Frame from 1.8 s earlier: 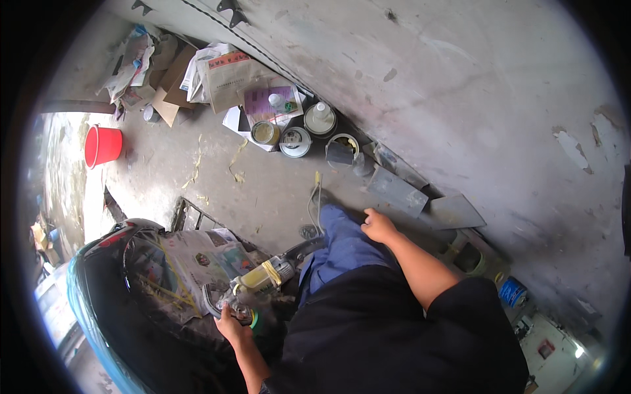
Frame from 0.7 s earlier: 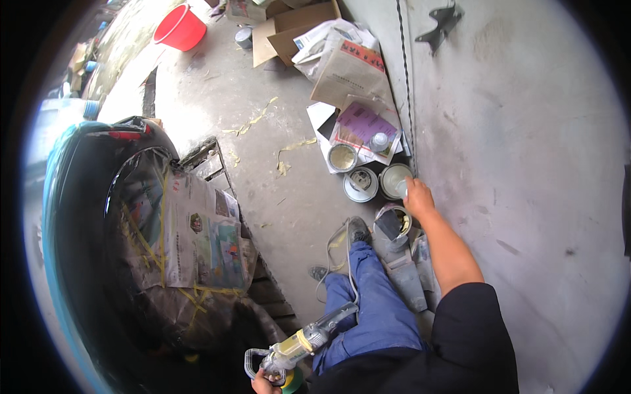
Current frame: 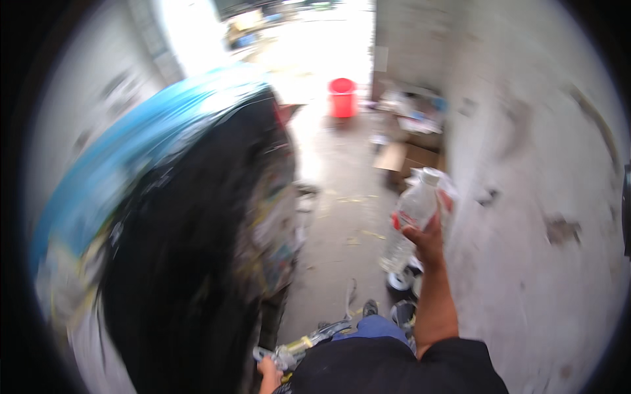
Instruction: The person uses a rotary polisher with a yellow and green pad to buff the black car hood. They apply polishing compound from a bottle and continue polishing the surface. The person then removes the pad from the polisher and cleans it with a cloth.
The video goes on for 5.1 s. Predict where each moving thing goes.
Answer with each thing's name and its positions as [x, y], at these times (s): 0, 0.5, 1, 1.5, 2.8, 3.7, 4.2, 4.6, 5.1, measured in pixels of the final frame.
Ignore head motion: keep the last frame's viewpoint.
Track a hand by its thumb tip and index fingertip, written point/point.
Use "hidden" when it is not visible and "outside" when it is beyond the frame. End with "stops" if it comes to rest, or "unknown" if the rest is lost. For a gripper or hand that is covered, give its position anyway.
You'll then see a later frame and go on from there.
rotary polisher with yellow and green pad: [291, 353] [313, 377] [320, 387] [306, 383] hidden [309, 294] [253, 248] [170, 205] [142, 189]
clear plastic bottle with red label: [417, 204] [215, 195] [172, 177] [265, 202] [434, 283] [431, 270] [431, 270] hidden hidden
left hand: [267, 357]/[265, 356] [299, 393]/outside outside [290, 393]/outside [276, 327]/[277, 331] [314, 302]/[309, 301] [238, 301]/[228, 304] [150, 248]/[139, 252] [121, 213]/[112, 218]
right hand: [398, 232]/[419, 190] [243, 207]/[204, 169] [187, 183]/[159, 154] [283, 220]/[264, 174] [424, 289]/[442, 294] [359, 329]/[347, 308] [336, 299]/[325, 281] [276, 252]/[272, 224] [226, 209]/[229, 192]

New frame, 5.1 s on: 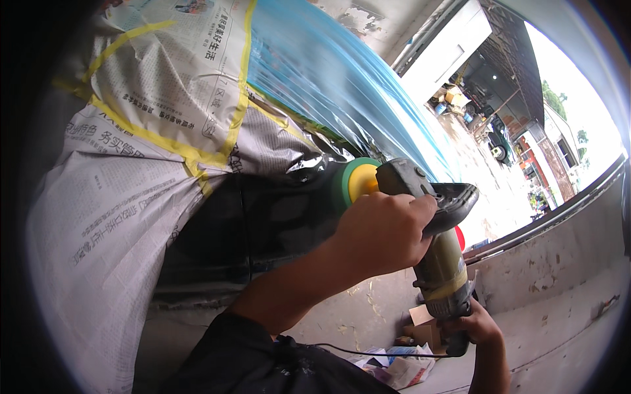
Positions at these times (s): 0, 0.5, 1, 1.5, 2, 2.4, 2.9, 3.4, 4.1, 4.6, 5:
rotary polisher with yellow and green pad: [429, 225] [423, 226] [395, 263] [393, 254] [377, 261] [374, 255] [377, 269] [380, 273] [343, 279] [328, 284] [372, 268]
left hand: [424, 231]/[417, 220] [414, 248]/[410, 229] [386, 301]/[391, 287] [381, 288]/[385, 279] [380, 290]/[381, 289] [377, 283]/[378, 286] [380, 296]/[380, 296] [382, 304]/[389, 296] [345, 321]/[343, 319] [331, 330]/[322, 324] [361, 308]/[366, 300]
right hand: [445, 327]/[442, 305] [443, 326]/[438, 304] [415, 347]/[410, 321] [399, 341]/[399, 316] [374, 330]/[379, 304] [369, 326]/[376, 302] [368, 334]/[366, 317] [367, 336]/[364, 323] [356, 334]/[354, 320] [349, 340]/[349, 322] [369, 333]/[367, 322]

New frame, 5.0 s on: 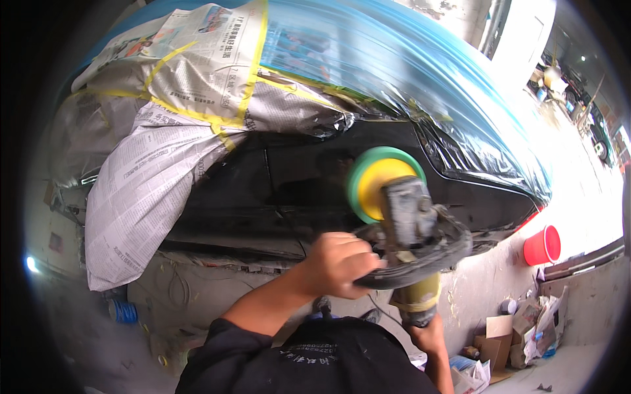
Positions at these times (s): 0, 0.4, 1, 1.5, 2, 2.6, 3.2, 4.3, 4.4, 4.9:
rotary polisher with yellow and green pad: [412, 242] [350, 230] [443, 171] [443, 170] [458, 171] [452, 212] [447, 176] [408, 251] [401, 242] [374, 232]
left hand: [369, 277]/[370, 266] [306, 262]/[290, 260] [414, 198]/[404, 187] [411, 198]/[399, 188] [432, 199]/[424, 180] [421, 236]/[416, 229] [417, 196]/[408, 184] [378, 278]/[375, 277] [377, 269]/[366, 270] [335, 266]/[323, 266]
right hand: [403, 321]/[407, 310] [385, 319]/[394, 301] [483, 298]/[487, 281] [491, 297]/[493, 279] [485, 301]/[488, 290] [465, 323]/[468, 314] [466, 307]/[470, 298] [403, 323]/[409, 308] [401, 319]/[407, 304] [390, 318]/[400, 299]

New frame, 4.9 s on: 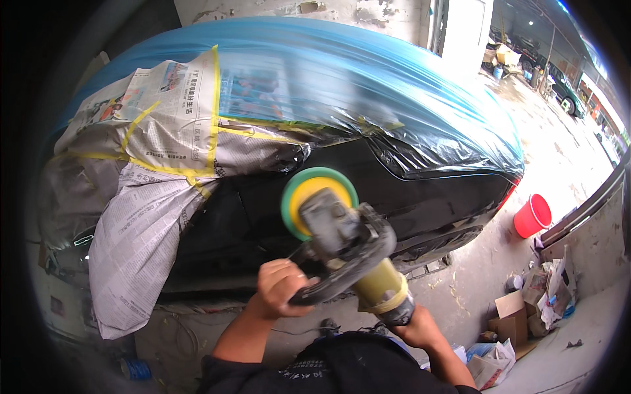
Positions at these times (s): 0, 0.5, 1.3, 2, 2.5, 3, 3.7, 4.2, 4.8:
rotary polisher with yellow and green pad: [349, 246] [394, 240] [420, 252] [367, 228] [391, 175] [405, 161] [402, 220] [391, 238] [396, 243]
left hand: [317, 284]/[305, 286] [362, 281]/[355, 272] [399, 276]/[400, 267] [334, 268]/[326, 268] [357, 202]/[347, 199] [380, 182]/[363, 176] [368, 262]/[362, 256] [365, 271]/[353, 272] [366, 268]/[353, 270]
right hand: [387, 323]/[394, 303] [407, 316]/[409, 301] [409, 324]/[409, 313] [410, 312]/[413, 292] [468, 283]/[471, 267] [474, 274]/[475, 261] [441, 320]/[445, 305] [408, 322]/[410, 307] [403, 329]/[406, 315]

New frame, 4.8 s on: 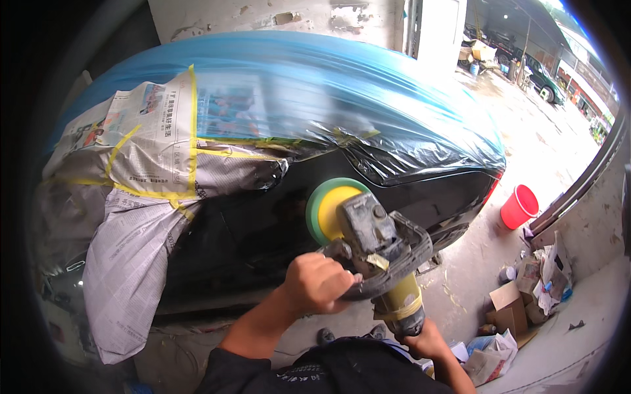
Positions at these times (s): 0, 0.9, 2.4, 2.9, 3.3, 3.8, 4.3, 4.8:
rotary polisher with yellow and green pad: [380, 250] [331, 266] [338, 264] [334, 253] [335, 250] [353, 257] [367, 185] [371, 180]
left hand: [351, 278]/[338, 281] [308, 302]/[292, 307] [315, 318]/[294, 313] [296, 299]/[279, 299] [309, 294]/[291, 295] [331, 297]/[318, 296] [332, 214]/[322, 213] [338, 199]/[325, 202]
right hand: [397, 333]/[398, 319] [377, 330]/[384, 307] [387, 332]/[392, 309] [389, 332]/[393, 304] [382, 327]/[385, 305] [390, 329]/[394, 312] [449, 286]/[448, 273] [453, 278]/[453, 266]

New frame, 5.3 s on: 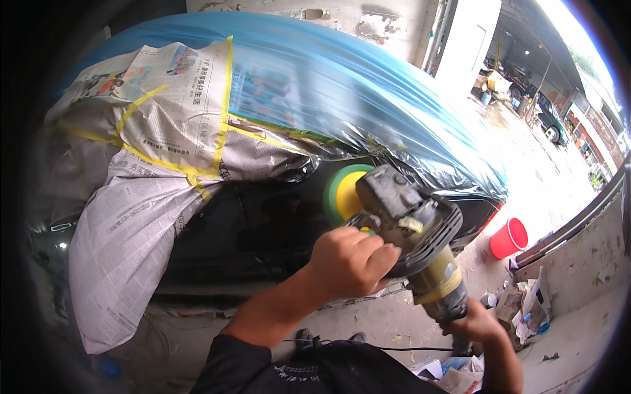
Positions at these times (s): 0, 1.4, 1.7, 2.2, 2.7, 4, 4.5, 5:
rotary polisher with yellow and green pad: [412, 229] [388, 267] [374, 253] [389, 213] [362, 262] [404, 203] [358, 276] [362, 257]
left hand: [385, 265]/[383, 257] [369, 296]/[360, 296] [356, 283]/[344, 285] [359, 249]/[349, 245] [347, 298]/[333, 299] [372, 220]/[360, 219] [347, 314]/[337, 312] [348, 287]/[336, 291]
right hand: [442, 326]/[442, 314] [391, 342]/[394, 323] [396, 333]/[402, 312] [440, 314]/[441, 297] [386, 333]/[396, 311] [437, 310]/[438, 297] [384, 344]/[392, 321] [378, 337]/[386, 317]

